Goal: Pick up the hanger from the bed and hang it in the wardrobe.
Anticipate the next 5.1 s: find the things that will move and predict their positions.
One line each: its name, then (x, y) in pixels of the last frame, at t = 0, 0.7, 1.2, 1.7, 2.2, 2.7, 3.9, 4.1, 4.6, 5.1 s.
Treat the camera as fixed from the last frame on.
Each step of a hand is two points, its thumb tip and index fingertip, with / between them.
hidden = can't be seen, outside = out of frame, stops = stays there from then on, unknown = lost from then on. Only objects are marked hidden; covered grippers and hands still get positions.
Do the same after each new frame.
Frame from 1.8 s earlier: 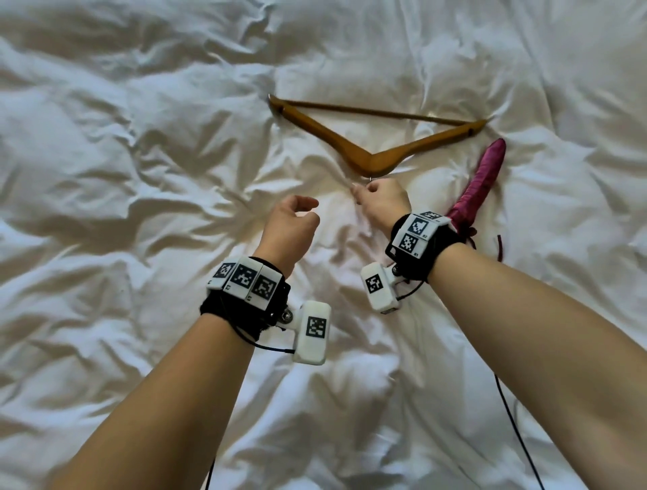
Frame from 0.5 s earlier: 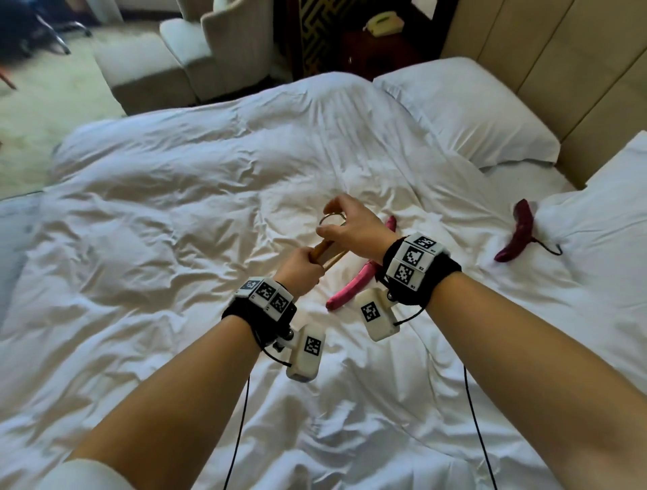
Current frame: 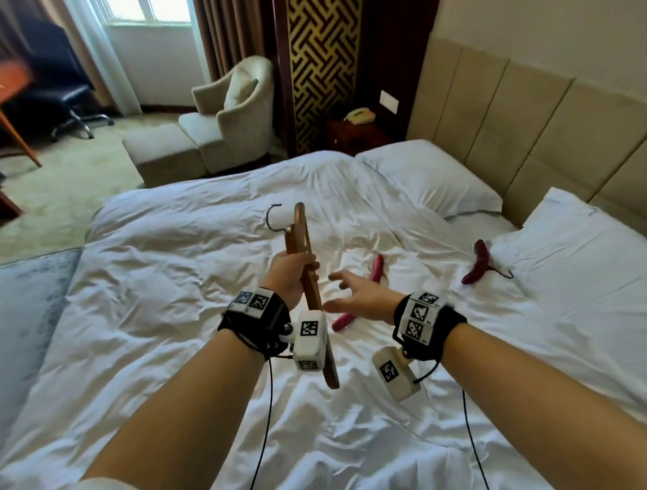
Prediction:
wooden hanger: (300, 248) (250, 199) (264, 228) outside hidden hidden hidden hidden hidden hidden
left hand: (313, 261)/(312, 253) (294, 226)/(288, 212) (330, 262)/(323, 248) outside unknown
right hand: (322, 306)/(329, 277) (332, 294)/(334, 296) (372, 303)/(369, 301) outside unknown

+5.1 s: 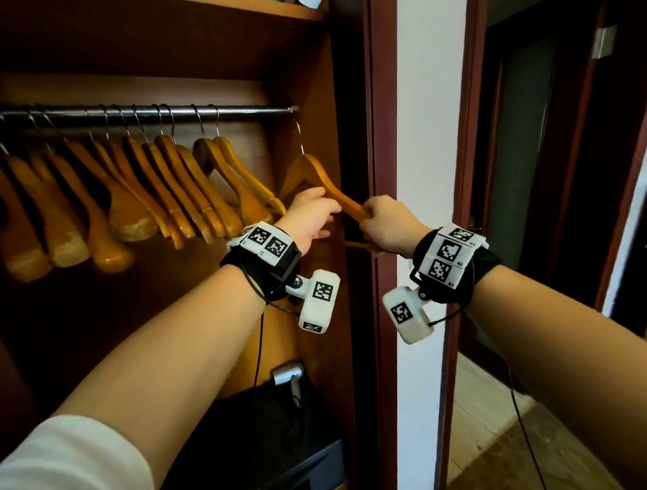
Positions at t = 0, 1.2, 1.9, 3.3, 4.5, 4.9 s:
wooden hanger: (306, 172) (244, 145) (245, 148) hidden hidden hidden
left hand: (337, 203)/(322, 186) (274, 185)/(272, 166) (276, 200)/(280, 185) outside unknown
right hand: (367, 218)/(359, 223) (285, 182)/(281, 183) (295, 198)/(288, 196) outside unknown

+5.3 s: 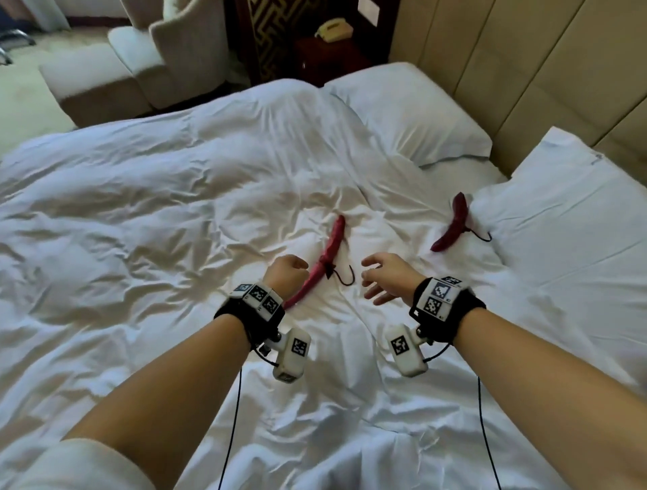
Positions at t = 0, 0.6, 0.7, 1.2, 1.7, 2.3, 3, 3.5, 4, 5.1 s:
burgundy padded satin hanger: (323, 265) (326, 262) (324, 263) (332, 270) (351, 284) (345, 273) (210, 311) outside hidden hidden
left hand: (302, 276)/(309, 268) (301, 295)/(296, 284) (303, 297)/(300, 289) (324, 316)/(319, 308) (359, 332)/(354, 328) (343, 310)/(343, 305) (231, 355)/(238, 351) outside unknown
right hand: (364, 274)/(362, 263) (346, 293)/(344, 289) (347, 297)/(345, 293) (347, 302)/(344, 301) (349, 309)/(346, 316) (368, 313)/(367, 315) (252, 404)/(258, 396) outside unknown

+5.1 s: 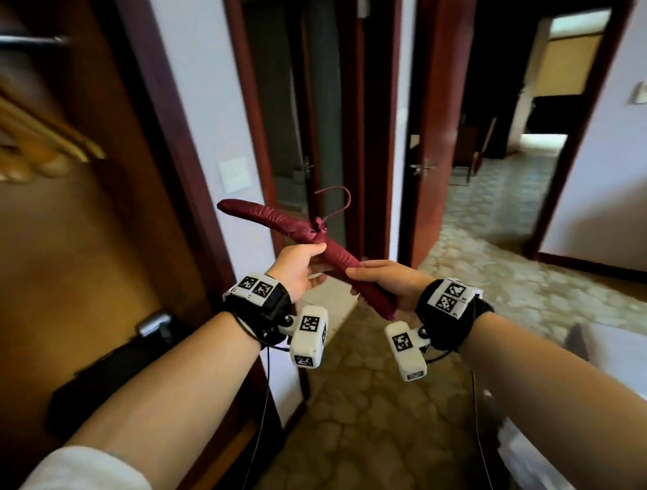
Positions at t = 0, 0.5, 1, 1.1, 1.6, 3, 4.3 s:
burgundy padded satin hanger: (312, 236) (183, 221) (154, 193) (155, 183) (121, 138) (9, 70) (29, 87)
left hand: (327, 247)/(330, 247) (204, 229)/(209, 228) (167, 201)/(174, 204) (165, 191)/(171, 194) (130, 156)/(123, 144) (27, 91)/(23, 67) (80, 125)/(83, 112)
right hand: (349, 274)/(347, 277) (235, 250)/(233, 251) (202, 212)/(201, 212) (199, 198)/(199, 199) (148, 150)/(148, 150) (38, 88)/(33, 77) (91, 132)/(79, 117)

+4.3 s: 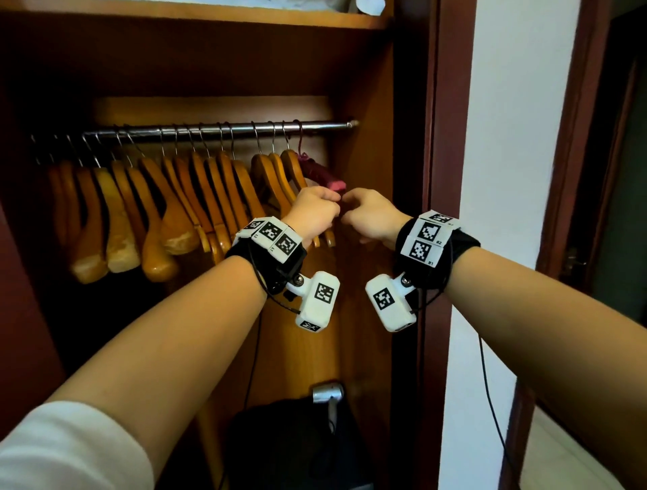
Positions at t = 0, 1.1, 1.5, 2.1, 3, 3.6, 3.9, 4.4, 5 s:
left hand: (333, 211)/(341, 196) (486, 337)/(505, 324) outside unknown
right hand: (340, 219)/(335, 201) (515, 360)/(515, 337) outside unknown

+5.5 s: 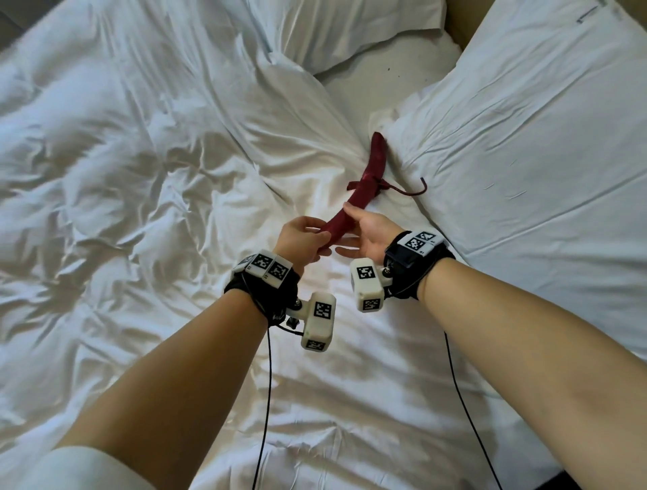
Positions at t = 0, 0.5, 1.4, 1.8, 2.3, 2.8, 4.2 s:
burgundy padded satin hanger: (367, 187) (292, 165) hidden hidden hidden hidden hidden
left hand: (326, 236)/(326, 229) (276, 245)/(283, 239) unknown
right hand: (341, 207)/(333, 224) (296, 229)/(297, 229) unknown

